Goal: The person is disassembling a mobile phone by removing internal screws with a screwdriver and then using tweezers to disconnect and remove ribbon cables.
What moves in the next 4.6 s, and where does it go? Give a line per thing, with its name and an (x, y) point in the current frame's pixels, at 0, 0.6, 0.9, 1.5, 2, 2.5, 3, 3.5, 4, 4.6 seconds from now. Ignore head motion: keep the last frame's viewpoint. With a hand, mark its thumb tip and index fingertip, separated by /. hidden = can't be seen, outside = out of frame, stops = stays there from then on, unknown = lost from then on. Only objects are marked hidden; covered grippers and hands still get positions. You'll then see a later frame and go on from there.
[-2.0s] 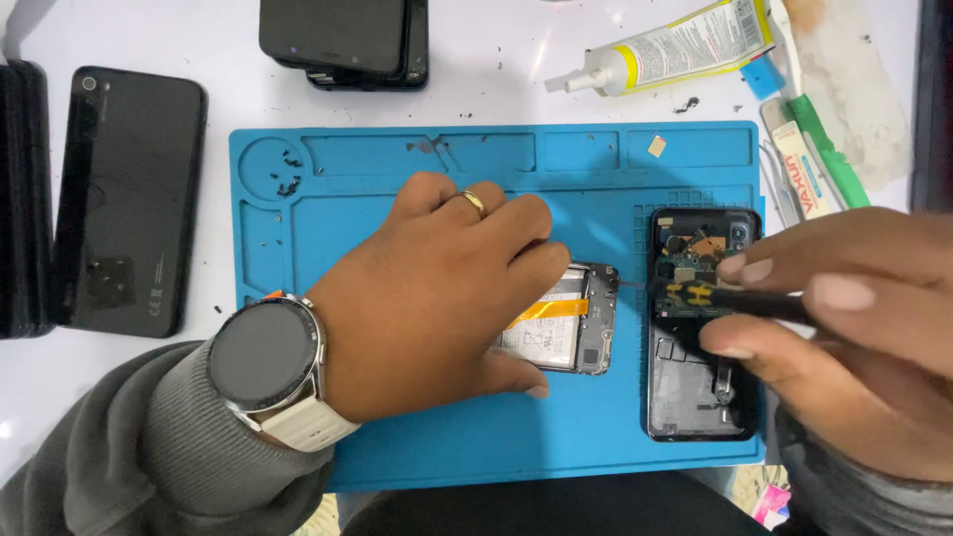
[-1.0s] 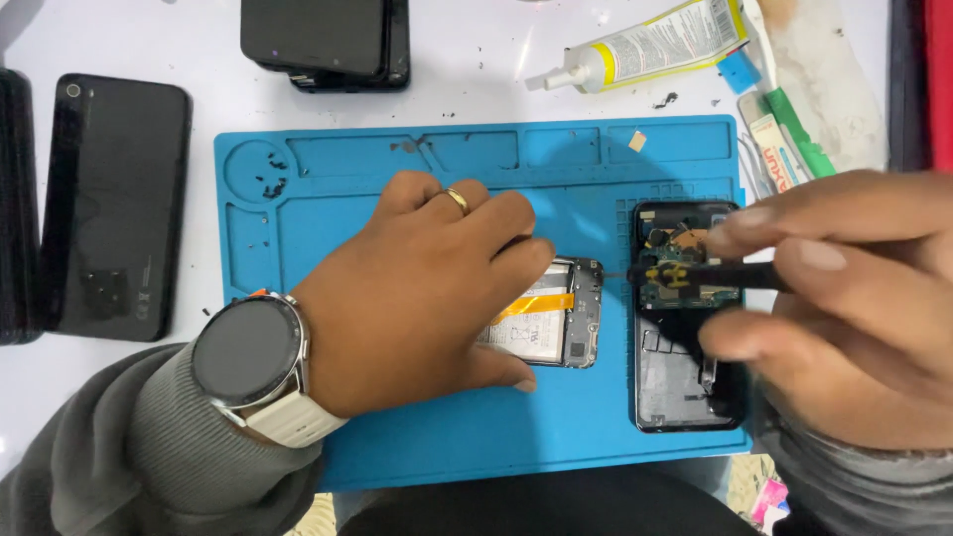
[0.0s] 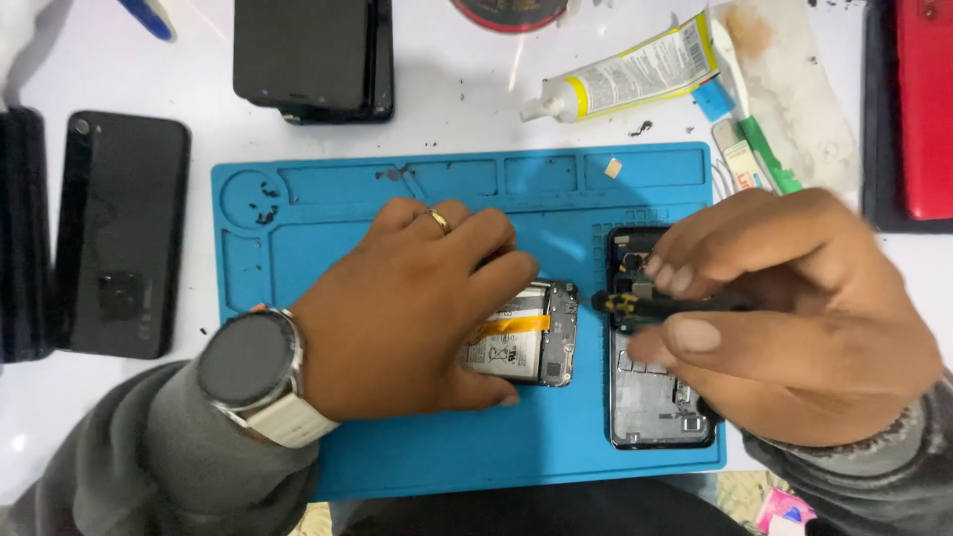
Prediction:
black precision screwdriver with yellow markings: (667, 310) (669, 301) (670, 317) (672, 317) (663, 301) (674, 275) (670, 302) (704, 285) (708, 262) (788, 193)
left hand: (500, 404)/(512, 290) (513, 407)/(529, 290) (510, 409)/(532, 290) (507, 412)/(544, 282) (506, 405)/(537, 283) (538, 357)/(518, 275) (543, 334)/(550, 285) (555, 287)/(550, 287) (549, 269)/(530, 285) (565, 298)/(552, 290)
right hand: (636, 347)/(670, 306) (694, 328)/(714, 284) (645, 341)/(678, 328) (641, 367)/(671, 328) (702, 359)/(681, 318) (677, 322)/(728, 226) (648, 319)/(719, 295) (693, 296)/(681, 263) (704, 270)/(701, 218) (803, 199)/(802, 158)

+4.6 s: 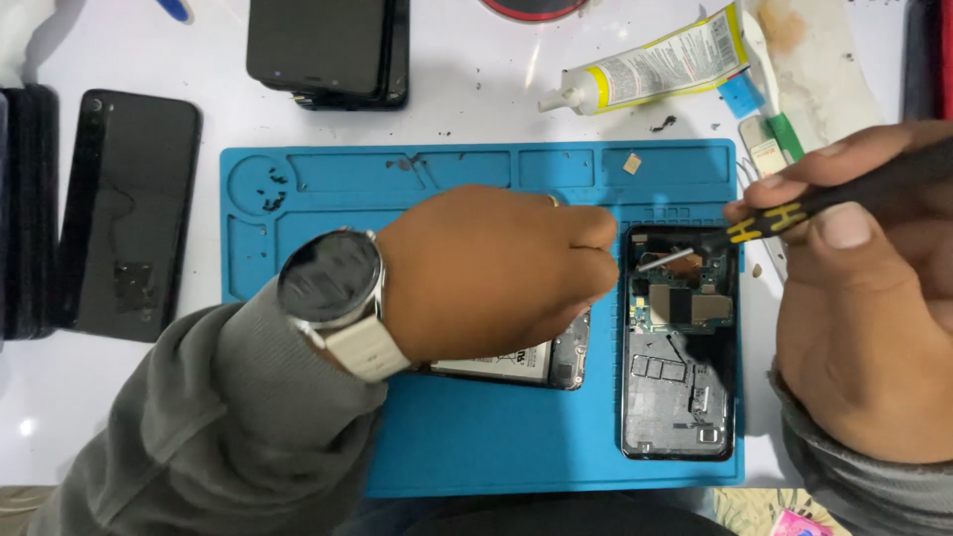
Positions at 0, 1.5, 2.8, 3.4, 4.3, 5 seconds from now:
black precision screwdriver with yellow markings: (819, 204) (708, 284) (841, 274) (731, 289) (653, 329) (644, 324)
left hand: (578, 302)/(565, 294) (634, 276)/(615, 230) (592, 188)/(595, 181) (585, 170)/(587, 168) (582, 154)/(576, 147) (572, 141)/(570, 139)
right hand: (836, 210)/(836, 167) (623, 291)/(653, 265) (936, 266)/(787, 215) (696, 299)/(694, 272) (627, 351)/(693, 301) (623, 344)/(668, 319)

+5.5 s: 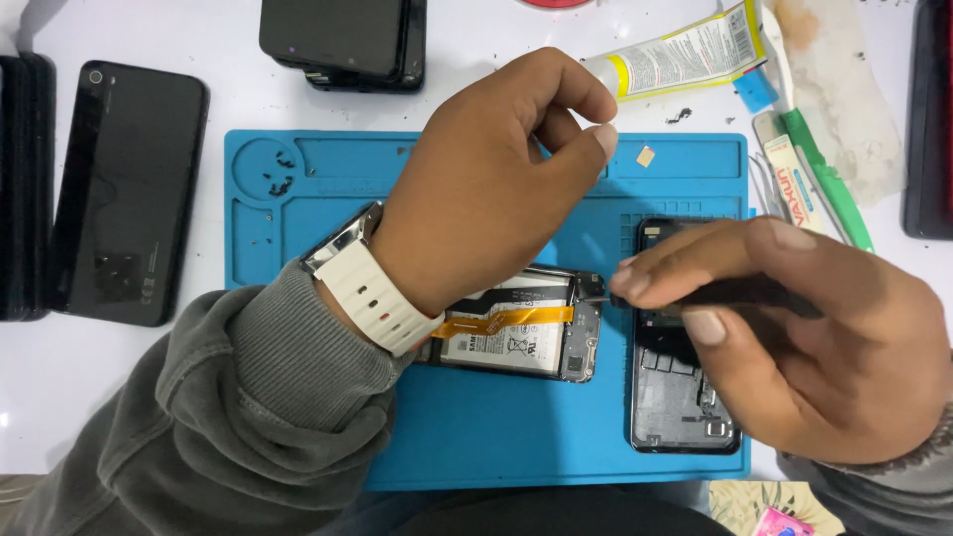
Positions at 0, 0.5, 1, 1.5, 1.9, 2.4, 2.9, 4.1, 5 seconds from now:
black precision screwdriver with yellow markings: (709, 293) (698, 316) (708, 302) (727, 303) (718, 306) (705, 329) (727, 288) (811, 209) (768, 254)
left hand: (603, 133)/(602, 134) (601, 135)/(601, 135) (600, 137)/(601, 140) (602, 138)/(599, 144) (599, 143)/(600, 146) (599, 145)/(596, 148) (601, 143)/(599, 144) (600, 146)/(600, 146) (603, 146)/(596, 153)
right hand: (714, 317)/(767, 227) (678, 356)/(764, 292) (695, 312)/(697, 276) (727, 324)/(822, 193) (717, 326)/(691, 271) (670, 346)/(782, 318) (719, 307)/(849, 175) (797, 185)/(777, 179) (742, 263)/(858, 113)

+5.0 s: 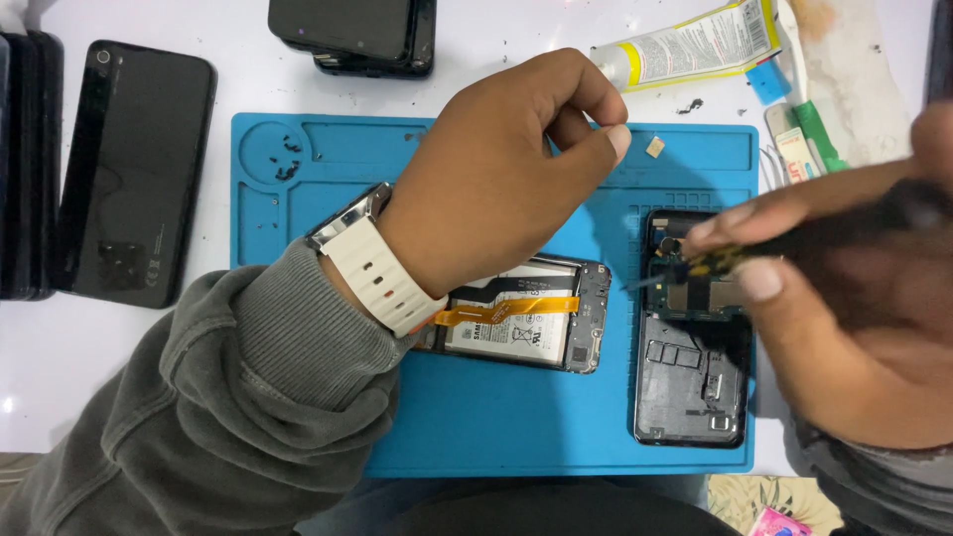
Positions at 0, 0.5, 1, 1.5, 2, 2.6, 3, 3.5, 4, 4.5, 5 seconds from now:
black precision screwdriver with yellow markings: (782, 243) (745, 277) (738, 282) (707, 341) (703, 331) (710, 337) (715, 327) (724, 312) (723, 326) (734, 310) (723, 326)
right hand: (755, 253)/(880, 98) (726, 306)/(845, 196) (718, 316)/(833, 207) (711, 374)/(681, 316) (694, 349)/(728, 334) (676, 372)/(749, 357) (678, 348)/(772, 350) (707, 332)/(686, 282) (662, 353)/(786, 328) (726, 320)/(789, 227) (677, 372)/(803, 310)

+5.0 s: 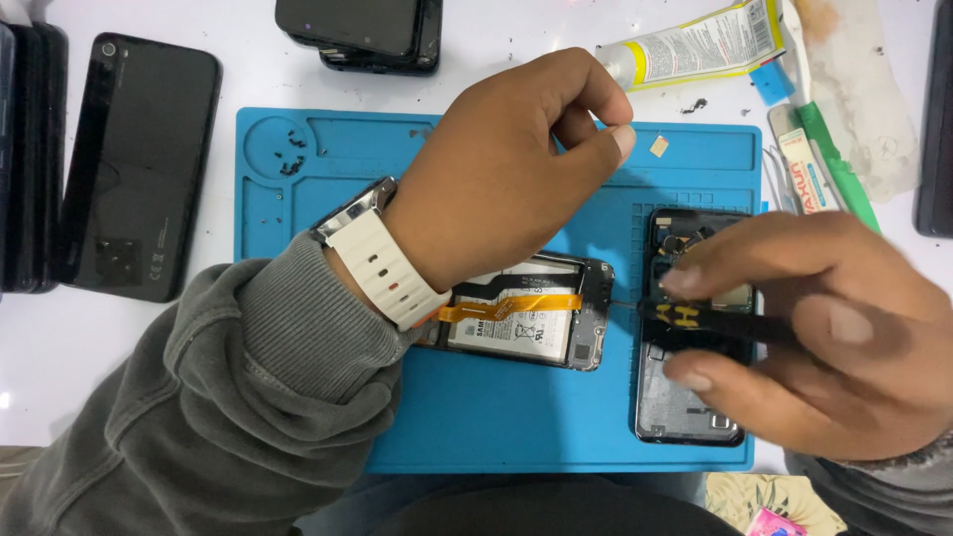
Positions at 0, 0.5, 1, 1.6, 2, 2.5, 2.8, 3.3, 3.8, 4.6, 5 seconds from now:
black precision screwdriver with yellow markings: (730, 323) (747, 289) (740, 293) (715, 342) (721, 336) (762, 287) (695, 271) (596, 303) (593, 303) (702, 272) (839, 263)
right hand: (682, 369)/(814, 305) (739, 313)/(886, 191) (729, 318)/(848, 211) (713, 360)/(777, 369) (682, 355)/(771, 366) (753, 292)/(858, 171) (685, 312)/(749, 167) (624, 309)/(603, 238) (624, 311)/(605, 235) (721, 312)/(702, 162) (853, 262)/(777, 213)

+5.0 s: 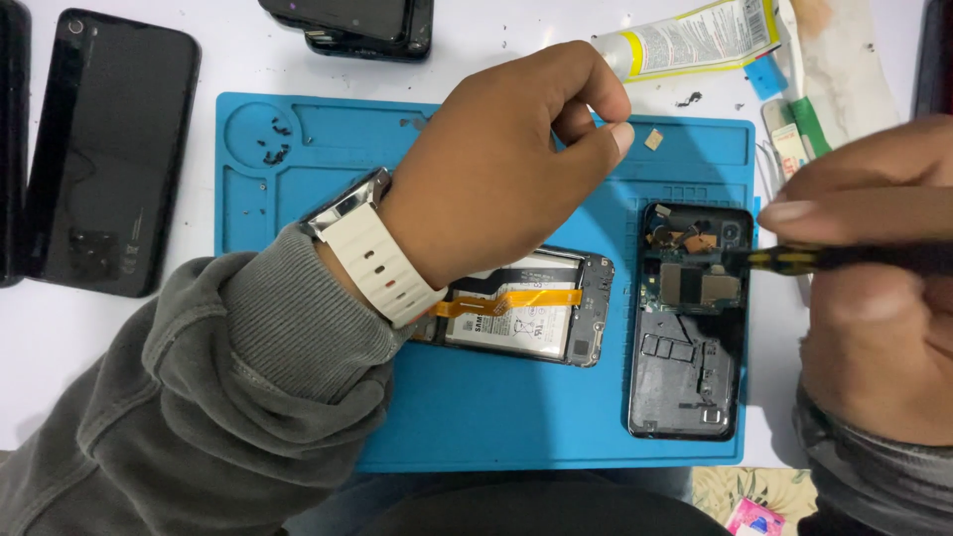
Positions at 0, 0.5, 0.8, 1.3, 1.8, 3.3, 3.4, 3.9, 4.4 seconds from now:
black precision screwdriver with yellow markings: (841, 258) (767, 256) (759, 258) (720, 280) (730, 280) (747, 282) (757, 265) (748, 282) (753, 273)
left hand: (614, 127)/(600, 140) (619, 129)/(601, 142) (621, 129)/(603, 142) (619, 133)/(607, 140) (617, 131)/(601, 142) (619, 140)/(607, 139) (611, 137)/(608, 132) (569, 207)/(592, 228) (567, 258)/(571, 258)
right hand: (857, 256)/(778, 208) (713, 274)/(703, 217) (702, 280)/(858, 141) (686, 288)/(651, 262) (702, 301)/(787, 200) (695, 284)/(751, 220) (728, 301)/(906, 149) (704, 288)/(752, 240) (708, 320)/(720, 216)

